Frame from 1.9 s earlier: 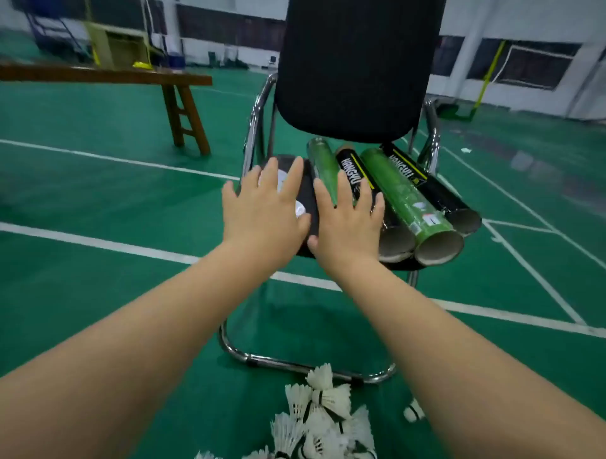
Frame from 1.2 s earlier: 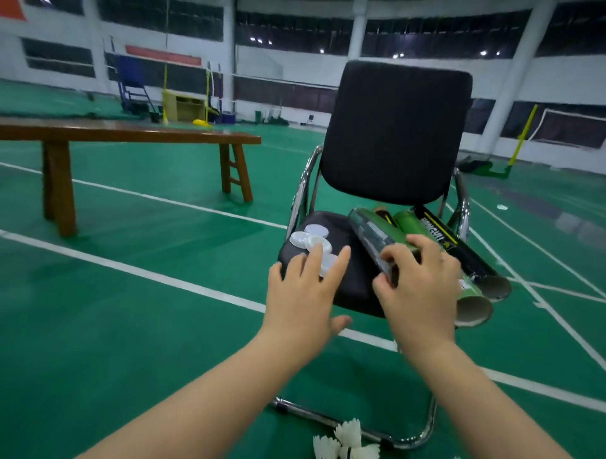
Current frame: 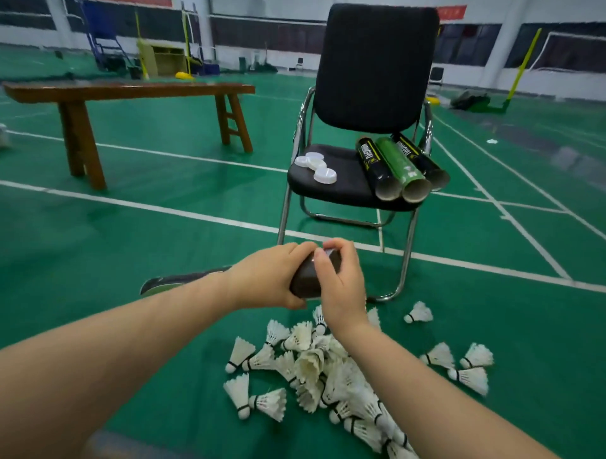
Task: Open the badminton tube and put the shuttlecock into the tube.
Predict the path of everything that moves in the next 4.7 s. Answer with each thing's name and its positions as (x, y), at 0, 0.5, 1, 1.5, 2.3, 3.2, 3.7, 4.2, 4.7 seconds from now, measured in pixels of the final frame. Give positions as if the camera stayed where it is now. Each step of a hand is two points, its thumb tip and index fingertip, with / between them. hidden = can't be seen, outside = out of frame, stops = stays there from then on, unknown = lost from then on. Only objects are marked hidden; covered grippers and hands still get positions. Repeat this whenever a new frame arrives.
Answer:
green and black shuttlecock tube: (232, 282) (261, 318) (243, 341) (243, 345) (243, 347) (263, 354) (287, 350) (269, 350) (267, 341)
white feather shuttlecock: hidden (361, 352) (361, 352) (361, 352) (361, 352) (361, 352) (362, 356) (363, 359) (344, 317)
left hand: (309, 298)/(319, 248) (284, 336)/(291, 295) (280, 347)/(284, 311) (292, 341)/(290, 305) (293, 344)/(293, 307) (310, 365)/(316, 332) (335, 344)/(332, 312) (310, 346)/(307, 316) (307, 341)/(309, 310)
right hand: (316, 251)/(318, 246) (293, 287)/(294, 290) (304, 302)/(300, 302) (308, 364)/(304, 362) (350, 321)/(350, 319) (294, 349)/(290, 347) (370, 328)/(369, 330) (361, 357)/(368, 366) (357, 317)/(348, 317)

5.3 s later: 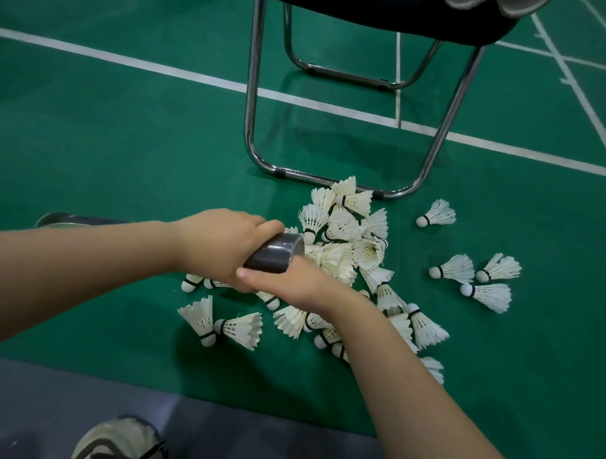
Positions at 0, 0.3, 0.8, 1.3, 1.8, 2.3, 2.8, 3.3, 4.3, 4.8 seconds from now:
green and black shuttlecock tube: (189, 246) (192, 269) (188, 278) (199, 281) (200, 264) (173, 275) (163, 280) (164, 281) (220, 281) (193, 279)
white feather shuttlecock: hidden hidden (336, 254) (326, 239) hidden hidden hidden hidden hidden hidden
white feather shuttlecock: hidden (300, 268) (300, 268) (300, 268) (300, 268) (300, 268) (310, 259) (346, 245) hidden hidden
left hand: (258, 278)/(274, 237) (265, 268)/(270, 219) (260, 272)/(259, 229) (273, 274)/(274, 228) (273, 272)/(282, 226) (259, 262)/(254, 221) (246, 267)/(240, 227) (248, 268)/(242, 227) (297, 282)/(302, 233) (280, 270)/(280, 223)
right hand: (234, 269)/(240, 261) (330, 226)/(315, 235) (336, 250)/(339, 269) (351, 231)/(331, 244) (272, 270)/(255, 254) (317, 251)/(307, 254) (292, 286)/(291, 265) (319, 268)/(339, 248) (300, 256)/(283, 255) (345, 225)/(331, 227)

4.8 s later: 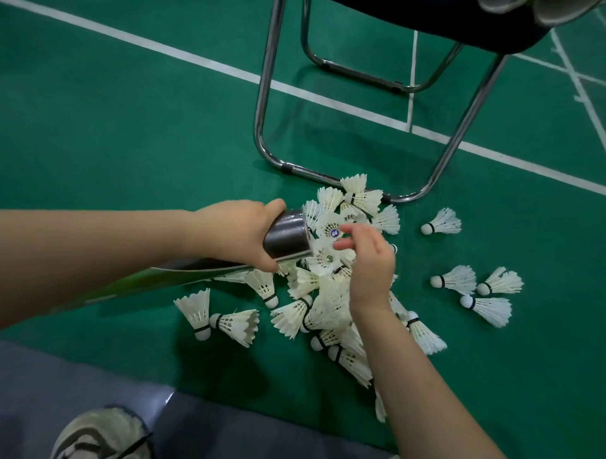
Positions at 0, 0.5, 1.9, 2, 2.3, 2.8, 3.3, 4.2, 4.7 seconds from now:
green and black shuttlecock tube: (189, 271) (152, 278) (165, 288) (166, 288) (168, 287) (169, 287) (196, 283) (202, 298) (189, 295)
white feather shuttlecock: hidden hidden hidden hidden hidden hidden (347, 277) (356, 265) (318, 247)
left hand: (280, 268)/(283, 220) (233, 270)/(234, 221) (262, 276)/(267, 221) (265, 277)/(269, 222) (266, 276)/(273, 222) (266, 277)/(272, 223) (266, 294)/(277, 244) (275, 300)/(282, 255) (272, 291)/(277, 241)
right hand: (351, 227)/(337, 228) (297, 281)/(281, 271) (308, 238)/(296, 229) (314, 233)/(301, 223) (316, 233)/(317, 221) (310, 234)/(310, 224) (268, 274)/(256, 265) (371, 269)/(368, 262) (336, 250)/(338, 236)

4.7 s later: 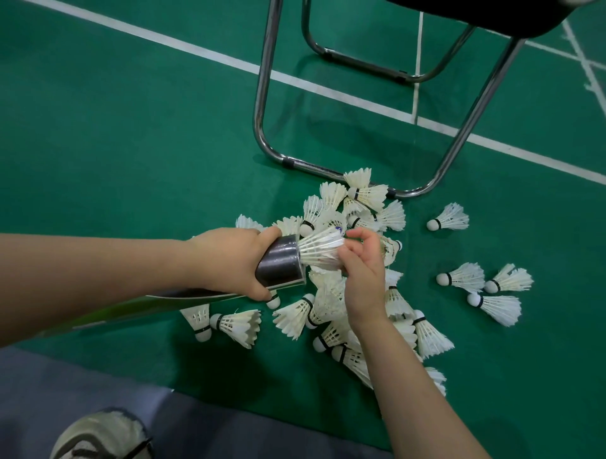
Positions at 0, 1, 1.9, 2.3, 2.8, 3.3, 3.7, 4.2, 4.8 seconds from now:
green and black shuttlecock tube: (185, 298) (181, 292) (186, 294) (183, 294) (180, 292) (181, 289) (169, 299) (92, 305) (24, 342)
white feather shuttlecock: (389, 249) (389, 249) (414, 252) (398, 245) (406, 260) stops
white feather shuttlecock: hidden hidden (348, 253) (348, 253) (340, 253) (357, 237) (344, 232) hidden hidden
left hand: (272, 293)/(278, 240) (272, 284)/(276, 233) (274, 287)/(277, 235) (275, 286)/(278, 235) (271, 286)/(274, 235) (273, 283)/(277, 231) (288, 286)/(289, 224) (317, 306)/(323, 190) (280, 307)/(263, 191)
right hand: (339, 249)/(341, 236) (360, 250)/(347, 253) (404, 259)/(403, 259) (415, 250)/(414, 250) (351, 254)/(347, 244) (370, 234)/(370, 229) (362, 222)/(354, 210) (340, 297)/(305, 239) (278, 244)/(265, 225)

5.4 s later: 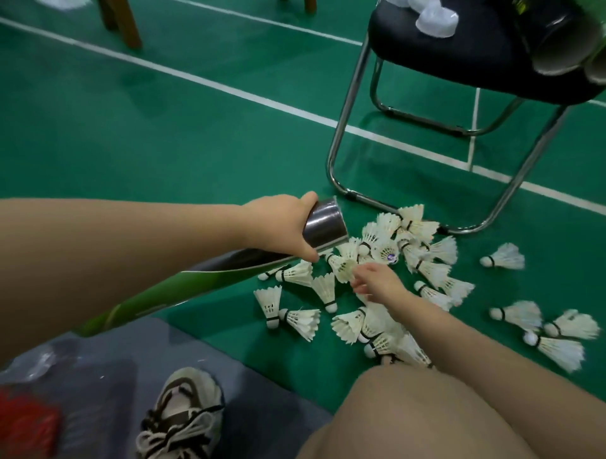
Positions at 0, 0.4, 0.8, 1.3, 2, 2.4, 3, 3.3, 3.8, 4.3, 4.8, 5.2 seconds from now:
green and black shuttlecock tube: (213, 273) (227, 279) (226, 279) (226, 280) (209, 303) (211, 304) (226, 308) (226, 305) (218, 300) (208, 302) (204, 304) (202, 305)
white feather shuttlecock: (325, 291) (327, 292) (330, 293) (363, 225) (307, 236) (301, 248) hidden hidden hidden hidden hidden hidden
left hand: (320, 256)/(311, 212) (311, 263)/(302, 224) (311, 266)/(301, 228) (301, 269)/(296, 229) (285, 288)/(281, 246) (292, 288)/(286, 245) (302, 307)/(305, 266) (298, 294)/(296, 252) (292, 286)/(289, 243) (284, 286)/(278, 244) stops
right hand: (351, 271)/(348, 274) (327, 294)/(313, 263) (333, 286)/(333, 288) (382, 209)/(377, 231) (321, 244)/(315, 243) (315, 261)/(298, 258) (299, 304)/(286, 300) (334, 270)/(327, 267) (341, 282)/(336, 268) (350, 266)/(350, 259) (361, 262)/(357, 256) (344, 285)/(332, 268)

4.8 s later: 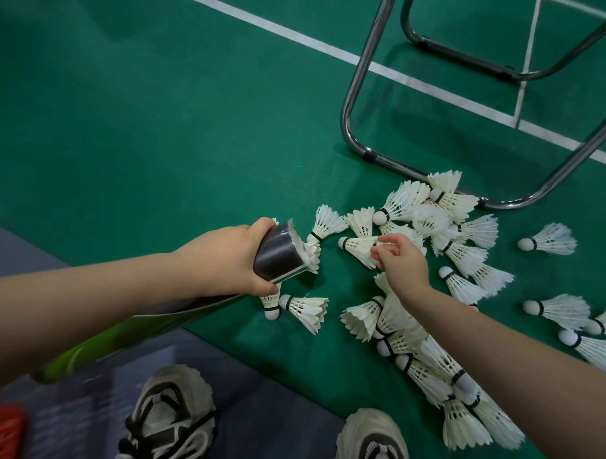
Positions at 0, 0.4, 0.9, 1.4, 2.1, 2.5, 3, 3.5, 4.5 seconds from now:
green and black shuttlecock tube: (180, 310) (177, 311) (177, 315) (180, 316) (160, 321) (153, 318) (156, 318) (172, 308) (138, 308)
white feather shuttlecock: (361, 249) (355, 250) (331, 232) hidden hidden hidden hidden hidden hidden
left hand: (281, 287)/(277, 228) (281, 288)/(276, 228) (281, 294)/(278, 236) (286, 297)/(284, 240) (255, 298)/(254, 247) (251, 292)/(248, 242) (255, 288)/(250, 238) (268, 287)/(264, 236) (237, 272)/(225, 223)
right hand: (381, 247)/(376, 238) (358, 274)/(344, 250) (351, 225)/(346, 220) (298, 288)/(280, 273) (330, 258)/(316, 253) (304, 270)/(294, 258) (320, 226)/(322, 227) (288, 230)/(269, 256) (289, 246)/(270, 239)

